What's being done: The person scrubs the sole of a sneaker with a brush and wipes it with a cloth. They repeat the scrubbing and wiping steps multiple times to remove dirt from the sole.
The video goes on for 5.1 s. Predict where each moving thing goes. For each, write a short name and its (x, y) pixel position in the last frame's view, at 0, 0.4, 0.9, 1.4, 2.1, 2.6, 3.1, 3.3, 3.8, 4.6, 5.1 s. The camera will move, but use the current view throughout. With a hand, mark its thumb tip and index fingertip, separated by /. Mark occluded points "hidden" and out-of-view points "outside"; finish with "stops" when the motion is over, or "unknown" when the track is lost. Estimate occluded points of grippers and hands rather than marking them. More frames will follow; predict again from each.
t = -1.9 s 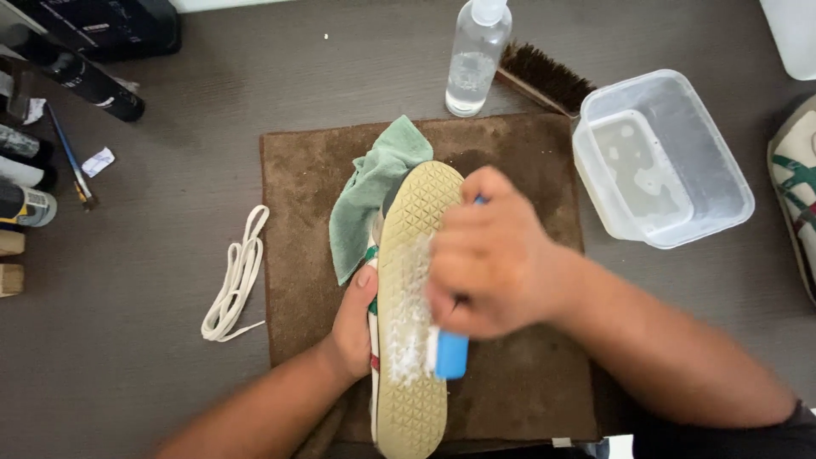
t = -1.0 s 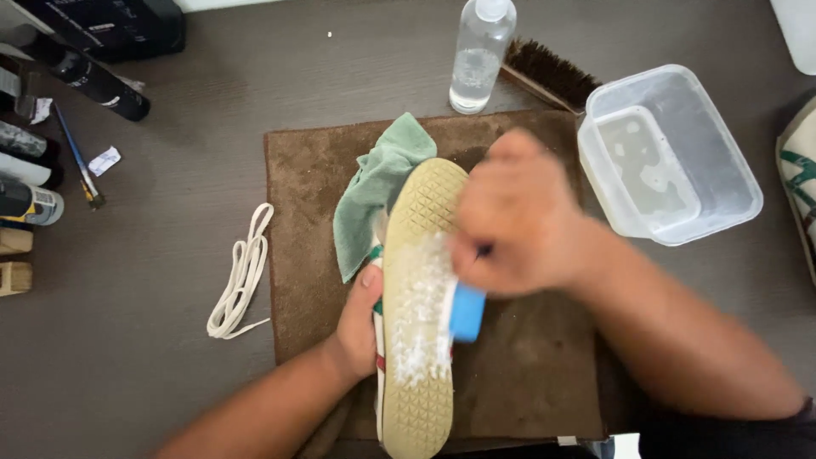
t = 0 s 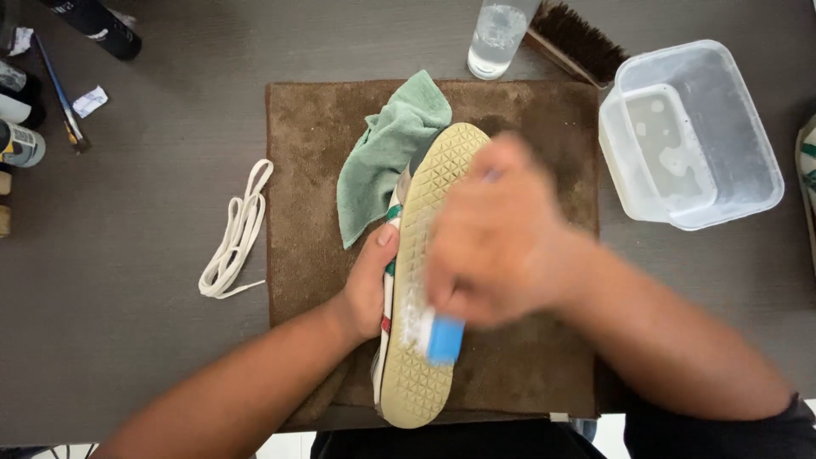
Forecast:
white sneaker with green and red stripes and tan sole: (414, 273) (408, 273) (420, 278) (432, 284) (422, 280) (425, 288) (407, 281) (402, 277) (415, 289) (420, 300) (432, 309)
blue and red scrub brush with white bristles: (446, 328) (443, 357) (467, 296) (501, 237) (498, 252) (528, 205) (529, 218) (500, 272) (542, 215) (540, 236) (541, 232)
left hand: (391, 231)/(435, 229) (393, 229)/(437, 238) (388, 230)/(445, 223) (391, 236)/(454, 244) (384, 232)/(447, 237) (382, 232)/(442, 232) (355, 230)/(417, 236) (360, 232)/(427, 249) (386, 234)/(457, 257) (403, 242)/(445, 205) (419, 253)/(457, 280)
right hand: (449, 240)/(471, 269) (437, 271)/(460, 298) (461, 216)/(500, 235) (505, 167)/(537, 188) (495, 176)/(532, 195) (523, 145)/(562, 170) (529, 154)/(567, 179) (494, 193)/(530, 214) (556, 146)/(584, 175) (538, 162)/(574, 186) (534, 162)/(573, 183)

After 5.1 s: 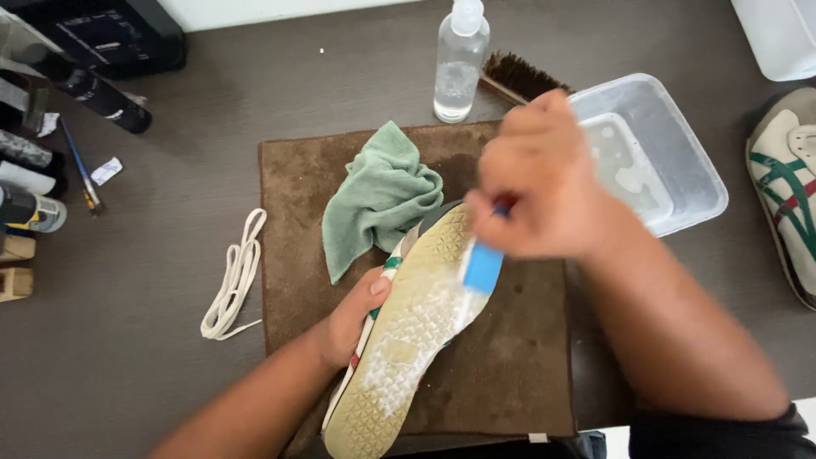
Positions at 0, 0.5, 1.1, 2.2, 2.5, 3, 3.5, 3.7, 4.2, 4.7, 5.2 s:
white sneaker with green and red stripes and tan sole: (405, 331) (401, 331) (414, 334) (409, 351) (395, 370) (408, 343) (414, 337) (399, 341) (405, 328) (400, 325) (386, 321)
blue and red scrub brush with white bristles: (486, 252) (458, 309) (485, 256) (453, 302) (425, 365) (454, 291) (467, 257) (442, 309) (464, 266) (496, 229) (496, 254)
left hand: (389, 280)/(429, 303) (393, 283)/(430, 297) (402, 290)/(444, 294) (417, 302)/(448, 309) (410, 321)/(436, 323) (402, 287)/(443, 308) (399, 283)/(449, 292) (390, 276)/(423, 309) (385, 271)/(439, 290) (372, 275)/(422, 267) (360, 281)/(397, 255)
right hand: (474, 193)/(506, 208) (448, 232)/(478, 245) (471, 197)/(505, 211) (441, 232)/(472, 250) (411, 280)/(436, 299) (449, 224)/(468, 243) (469, 199)/(492, 215) (440, 231)/(463, 249) (472, 202)/(491, 220) (504, 171)/(528, 187) (510, 180)/(534, 198)

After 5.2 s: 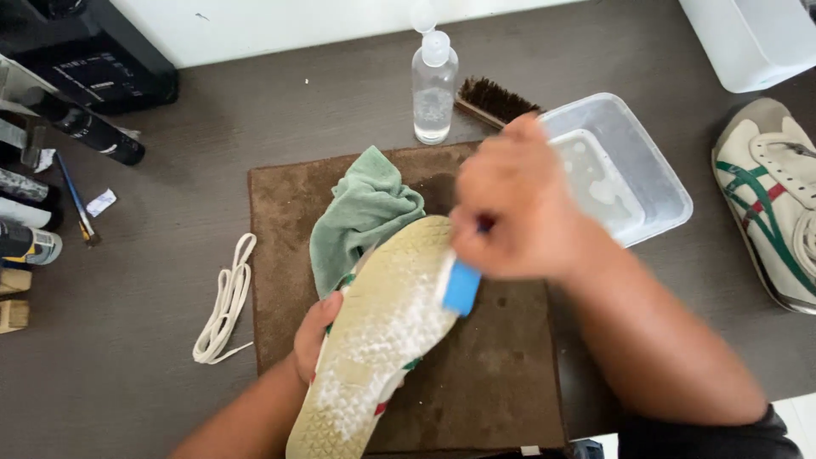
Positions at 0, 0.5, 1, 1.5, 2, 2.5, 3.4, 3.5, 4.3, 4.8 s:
white sneaker with green and red stripes and tan sole: (372, 342) (371, 339) (378, 345) (385, 350) (386, 360) (394, 358) (397, 365) (389, 371) (373, 373) (374, 371)
blue and red scrub brush with white bristles: (463, 274) (458, 291) (479, 262) (480, 263) (452, 301) (453, 278) (445, 282) (417, 333) (392, 350) (394, 346)
left hand: (345, 303)/(382, 276) (357, 307)/(395, 275) (349, 321)/(395, 275) (348, 319)/(396, 285) (363, 323)/(413, 317) (372, 323)/(416, 332) (391, 328)/(415, 344) (392, 326)/(401, 344) (382, 308)/(410, 335) (382, 309)/(394, 336)
right hand: (473, 204)/(495, 220) (460, 218)/(485, 230) (478, 201)/(504, 213) (482, 206)/(504, 215) (452, 228)/(475, 241) (452, 221)/(474, 231) (444, 223)/(464, 234) (417, 256)/(434, 271) (387, 271)/(411, 290) (387, 274)/(408, 295)

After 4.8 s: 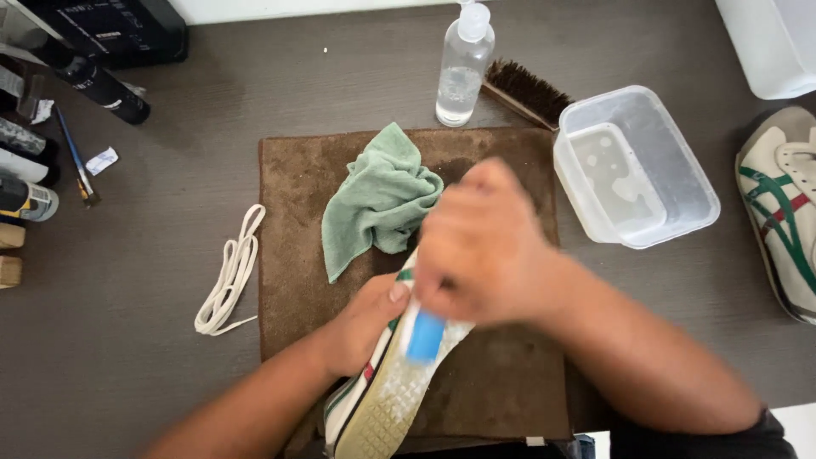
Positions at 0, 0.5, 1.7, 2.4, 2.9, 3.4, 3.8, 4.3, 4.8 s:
white sneaker with green and red stripes and tan sole: (394, 351) (404, 331) (395, 313) (398, 317) (403, 330) (402, 341) (404, 357) (406, 352) (414, 345)
blue and red scrub brush with white bristles: (427, 325) (452, 274) (465, 271) (488, 257) (500, 266) (483, 293) (461, 325) (460, 309) (484, 260)
left hand: (406, 288)/(415, 317) (396, 277)/(437, 296) (357, 281)/(411, 281) (361, 287)/(389, 304) (374, 302)/(418, 312) (390, 300)/(427, 320) (413, 305)/(431, 332) (412, 300)/(430, 328) (410, 299)/(425, 330)
right hand: (423, 251)/(443, 274) (461, 215)/(481, 234) (473, 203)/(502, 221) (491, 190)/(521, 207) (502, 188)/(532, 209) (482, 212)/(510, 229) (453, 240)/(480, 256) (450, 238)/(472, 261) (483, 198)/(503, 217)

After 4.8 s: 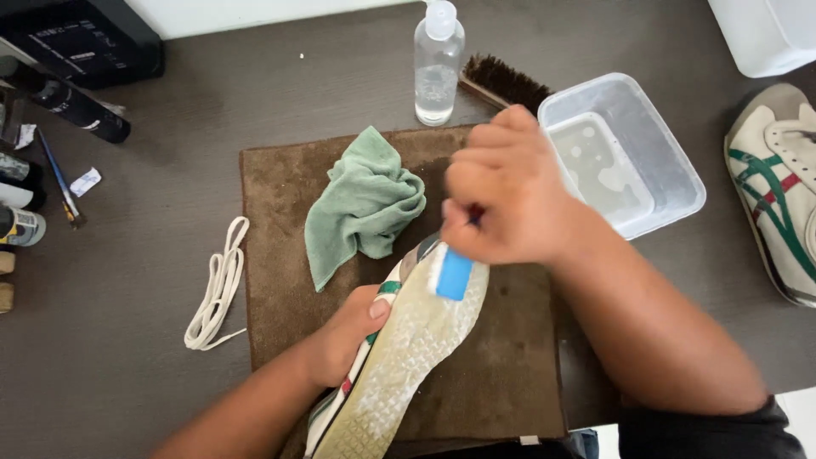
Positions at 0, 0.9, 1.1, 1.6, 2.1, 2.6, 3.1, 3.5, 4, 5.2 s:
white sneaker with green and red stripes and tan sole: (396, 351) (385, 340) (389, 335) (384, 330) (337, 282) (302, 255) (297, 253) (309, 259) (353, 293) (355, 258)
blue and red scrub brush with white bristles: (455, 263) (447, 282) (451, 279) (446, 271) (442, 213) (451, 138) (461, 179) (448, 208) stops
light green cloth: (363, 203) (363, 203) (363, 203) (363, 203) (363, 203) (363, 203) (363, 203) (368, 205) (391, 70) (302, 343)
left hand: (389, 304)/(408, 334) (376, 299)/(409, 310) (374, 298)/(401, 321) (359, 289)/(406, 293) (295, 237)/(354, 224) (228, 228)/(290, 189) (228, 224)/(289, 189) (241, 229)/(303, 195) (294, 268)/(384, 250) (285, 244)/(383, 247)
right hand: (451, 200)/(471, 218) (448, 214)/(467, 226) (446, 218)/(466, 232) (452, 202)/(476, 218) (453, 145)/(456, 188) (461, 161)/(476, 163) (473, 216)/(479, 215) (379, 255)/(359, 153) (416, 100)/(430, 26) (345, 423)/(312, 404)

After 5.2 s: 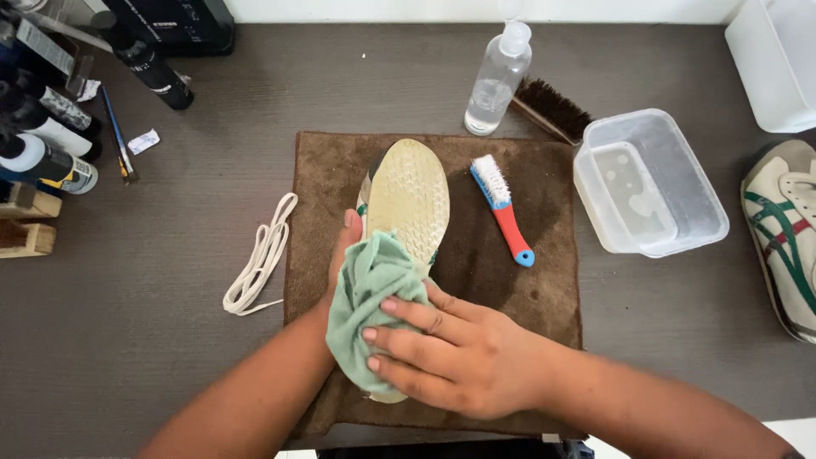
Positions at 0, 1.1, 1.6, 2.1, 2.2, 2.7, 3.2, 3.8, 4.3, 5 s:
white sneaker with green and red stripes and tan sole: (403, 245) (399, 259) (391, 248) (399, 265) (396, 264) (394, 272) (391, 271) (390, 271) (391, 284) (401, 270)
light green cloth: (374, 306) (464, 306) (518, 272) (423, 165) (404, 176) (389, 265) (473, 153) (369, 336) (415, 248) (371, 355)
left hand: (343, 222)/(427, 240) (346, 203)/(424, 210) (331, 195)/(423, 200) (372, 211)/(431, 215) (372, 212)/(421, 210) (363, 209)/(414, 218) (362, 207)/(435, 224) (359, 211)/(424, 222) (376, 216)/(409, 207) (374, 215)/(419, 210)
right hand: (405, 385)/(373, 365) (485, 343)/(465, 287) (517, 300)/(522, 242) (416, 186)/(404, 117) (402, 201)/(388, 139) (381, 302)/(371, 270) (454, 170)/(452, 132) (356, 394)/(341, 383) (421, 275)/(399, 260) (374, 413)/(361, 399)

